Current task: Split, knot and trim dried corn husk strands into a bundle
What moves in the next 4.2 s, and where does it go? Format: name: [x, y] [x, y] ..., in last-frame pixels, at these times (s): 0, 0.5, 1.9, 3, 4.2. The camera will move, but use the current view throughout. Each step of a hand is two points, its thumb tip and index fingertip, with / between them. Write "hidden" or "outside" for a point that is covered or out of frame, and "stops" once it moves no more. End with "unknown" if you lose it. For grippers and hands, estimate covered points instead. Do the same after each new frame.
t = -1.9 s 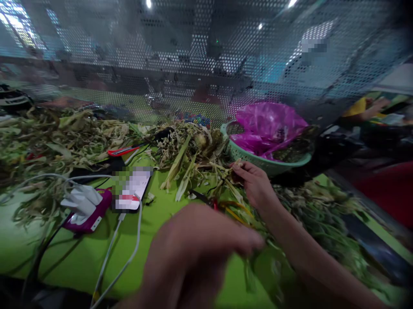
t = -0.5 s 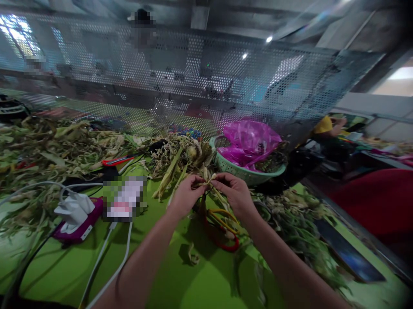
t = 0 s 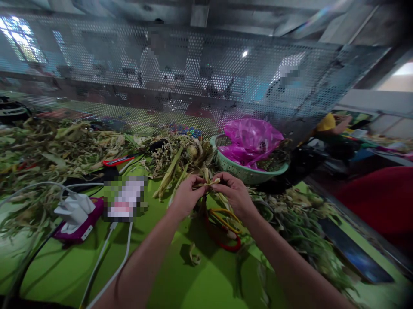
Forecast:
left hand: [210, 186]/[207, 184] [214, 188]/[211, 185] [209, 188]/[209, 189] [202, 179]/[200, 180] [208, 186]/[210, 189]
right hand: [214, 185]/[213, 183] [215, 183]/[215, 182] [211, 182]/[211, 182] [199, 189]/[202, 188] [209, 181]/[210, 183]

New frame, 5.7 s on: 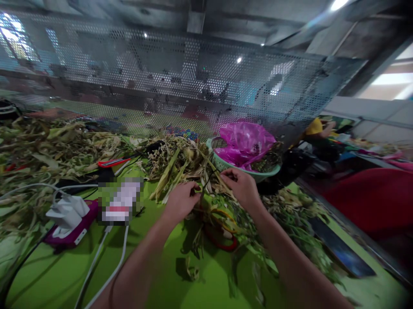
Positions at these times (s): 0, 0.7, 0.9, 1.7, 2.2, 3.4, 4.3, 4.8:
thin dried corn husk strand: [209, 180] [206, 176] [207, 174] [196, 190] [185, 182] hidden hidden hidden
left hand: [199, 193]/[200, 190] [203, 194]/[202, 191] [203, 196]/[204, 197] [195, 187]/[195, 188] [182, 170]/[180, 173] [197, 197]/[197, 196] [201, 184]/[200, 186] [187, 180]/[187, 181]
right hand: [221, 176]/[220, 176] [216, 180]/[214, 173] [216, 178]/[215, 170] [198, 199]/[197, 197] [199, 205]/[199, 203] [231, 189]/[226, 177] [208, 185]/[207, 172] unknown

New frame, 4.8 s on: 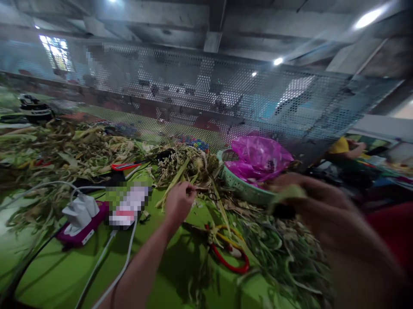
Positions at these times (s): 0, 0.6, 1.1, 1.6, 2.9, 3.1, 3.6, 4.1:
long pale corn husk strip: hidden hidden hidden [202, 173] [211, 172] [200, 160] [211, 168] [208, 169]
left hand: [195, 192]/[194, 192] [183, 193]/[188, 186] [192, 200]/[193, 194] [194, 198]/[194, 192] [198, 184]/[198, 188] [198, 184]/[195, 186] [206, 188]/[200, 194] [202, 189]/[201, 190]

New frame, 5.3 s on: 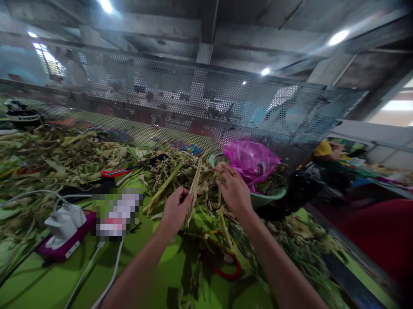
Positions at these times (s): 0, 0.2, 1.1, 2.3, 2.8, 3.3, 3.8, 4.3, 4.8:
long pale corn husk strip: [195, 185] [195, 184] [202, 181] [205, 181] [203, 180] [194, 172] [189, 172] [194, 178] [198, 176]
left hand: [193, 195]/[191, 200] [192, 194]/[189, 199] [197, 193]/[192, 200] [199, 196]/[197, 200] [203, 204]/[197, 203] [194, 193]/[188, 196] [193, 193]/[191, 195] [194, 195]/[194, 196] [186, 189]/[180, 195]
right hand: [219, 181]/[214, 170] [230, 180]/[224, 173] [195, 188]/[199, 190] [204, 181]/[205, 185] [211, 177]/[209, 180] [194, 191]/[195, 194] [195, 195]/[195, 199] [197, 197]/[195, 198] [227, 171]/[226, 171]

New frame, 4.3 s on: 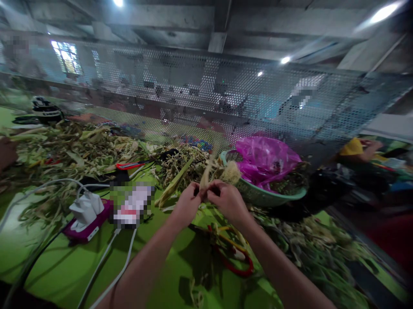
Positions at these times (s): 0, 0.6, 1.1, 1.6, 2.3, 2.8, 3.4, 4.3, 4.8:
long pale corn husk strip: [206, 173] [211, 172] [191, 168] [210, 171] [215, 174] [212, 174] [218, 178] [178, 172] [228, 189]
left hand: [206, 191]/[206, 192] [198, 185]/[192, 190] [193, 186]/[187, 194] [202, 187]/[195, 197] [206, 188]/[204, 192] [204, 188]/[202, 195] [212, 194]/[207, 197] [196, 183]/[193, 182] [230, 207]/[231, 207]
right hand: [209, 193]/[207, 194] [243, 168]/[241, 168] unknown

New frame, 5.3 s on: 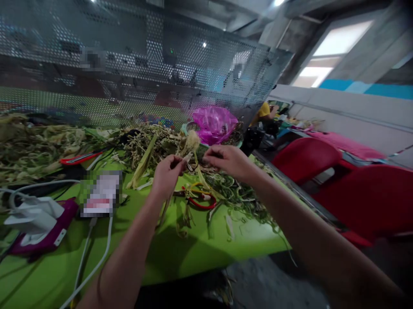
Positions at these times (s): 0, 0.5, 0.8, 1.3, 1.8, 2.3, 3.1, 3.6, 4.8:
red and yellow scissors: [197, 197] [197, 197] [197, 197] [203, 186] [207, 177] [207, 178] [213, 184] [209, 205] [209, 205]
long pale corn husk strip: [174, 179] [159, 187] [160, 187] [160, 187] [162, 189] [162, 194] [158, 197] [163, 190] [161, 164]
left hand: [187, 161]/[186, 164] [161, 151]/[164, 154] [161, 151]/[162, 155] [166, 151]/[168, 156] [167, 153]/[168, 158] [170, 156]/[171, 161] [174, 159]/[175, 162] [182, 165]/[181, 158] [186, 163]/[184, 163]
right hand: [204, 159]/[204, 162] [185, 177]/[183, 172] [196, 182]/[189, 178] [209, 191]/[196, 179] [195, 177]/[193, 168] [197, 178]/[193, 167] [204, 186]/[200, 177] [192, 168]/[189, 164] [188, 166]/[191, 167]

